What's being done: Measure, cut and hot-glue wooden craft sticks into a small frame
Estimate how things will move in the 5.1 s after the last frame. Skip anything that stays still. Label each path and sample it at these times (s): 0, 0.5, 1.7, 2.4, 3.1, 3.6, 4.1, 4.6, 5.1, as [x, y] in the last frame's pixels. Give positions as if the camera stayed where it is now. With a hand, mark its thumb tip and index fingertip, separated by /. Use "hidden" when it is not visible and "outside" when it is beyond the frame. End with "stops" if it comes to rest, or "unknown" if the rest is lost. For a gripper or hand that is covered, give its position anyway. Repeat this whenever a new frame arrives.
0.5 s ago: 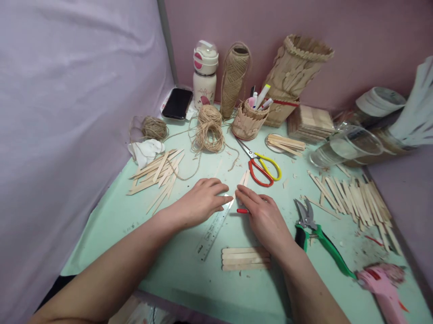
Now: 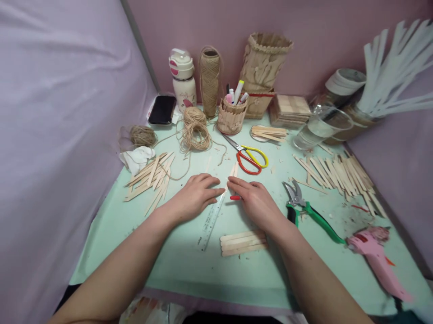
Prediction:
red and white pen: [239, 198] [238, 197] [238, 197] [238, 198] [237, 197] [260, 228] [260, 251] [270, 197] [263, 195]
panel of joined craft sticks: [244, 243] [244, 243] [244, 243] [244, 243] [244, 243] [244, 243] [242, 238] [249, 190] [243, 189]
right hand: [244, 191]/[225, 185] [244, 191]/[225, 187] [243, 191]/[224, 187] [242, 191]/[225, 187] [242, 192]/[225, 187] [257, 224]/[241, 218] [252, 246]/[246, 236] [261, 194]/[255, 194] [254, 192]/[249, 193]

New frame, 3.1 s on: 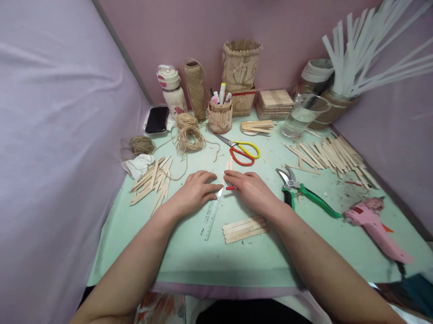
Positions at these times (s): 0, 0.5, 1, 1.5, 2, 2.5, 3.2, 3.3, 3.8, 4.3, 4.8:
red and white pen: [234, 188] [257, 212] [261, 235] [263, 183] [257, 183] [254, 182] [252, 185] [252, 185] [251, 186] stops
panel of joined craft sticks: [245, 229] [245, 229] [243, 226] [244, 179] [239, 180] [239, 180] [237, 181] stops
right hand: [237, 182]/[222, 181] [253, 209]/[239, 206] [252, 230]/[246, 223] [255, 181]/[250, 183] [249, 181]/[245, 183] [248, 181]/[245, 184] [248, 183]/[245, 186] stops

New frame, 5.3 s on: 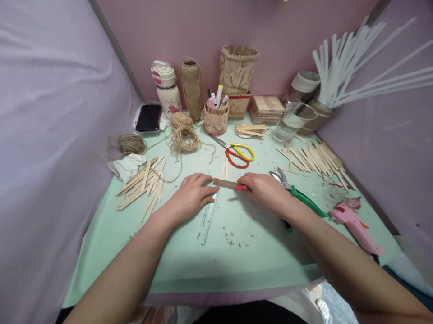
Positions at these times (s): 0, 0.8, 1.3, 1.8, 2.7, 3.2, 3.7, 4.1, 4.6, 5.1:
red and white pen: [244, 188] [266, 222] [283, 238] [232, 189] [231, 192] [231, 192] [231, 191] [233, 196] stops
panel of joined craft sticks: [232, 184] [242, 213] [241, 229] stops
right hand: [242, 187]/[241, 190] [258, 208]/[253, 212] [261, 227]/[253, 219] [230, 183]/[220, 182] [234, 184]/[218, 183] [233, 183]/[219, 183] [232, 183]/[219, 184] [231, 187]/[218, 188] stops

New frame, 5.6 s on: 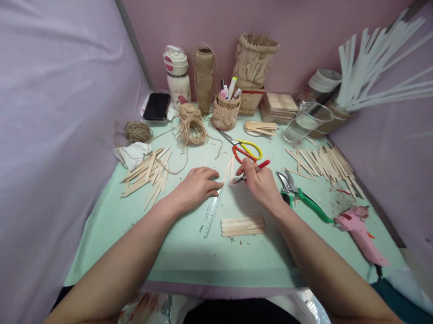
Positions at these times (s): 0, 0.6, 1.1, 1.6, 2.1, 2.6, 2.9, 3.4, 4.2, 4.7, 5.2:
red and white pen: [252, 172] [245, 172] [243, 173] [244, 174] [253, 172] [241, 190] [240, 193] [237, 191] stops
right hand: [244, 158]/[237, 176] [232, 175]/[229, 178] [230, 177]/[228, 180] [231, 178]/[229, 180] [237, 174]/[235, 178] [240, 185]/[226, 180] [237, 187]/[228, 183] [235, 184]/[226, 180] stops

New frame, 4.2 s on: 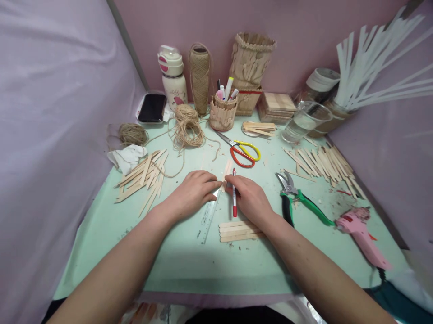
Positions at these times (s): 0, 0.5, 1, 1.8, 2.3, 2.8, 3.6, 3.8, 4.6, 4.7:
left hand: [217, 196]/[224, 186] [217, 196]/[224, 184] [216, 196]/[225, 183] [220, 210]/[223, 183] [215, 206]/[219, 182] [217, 202]/[217, 180] [222, 210]/[219, 183] [221, 199]/[219, 179] [223, 200]/[222, 181] [224, 201]/[223, 181]

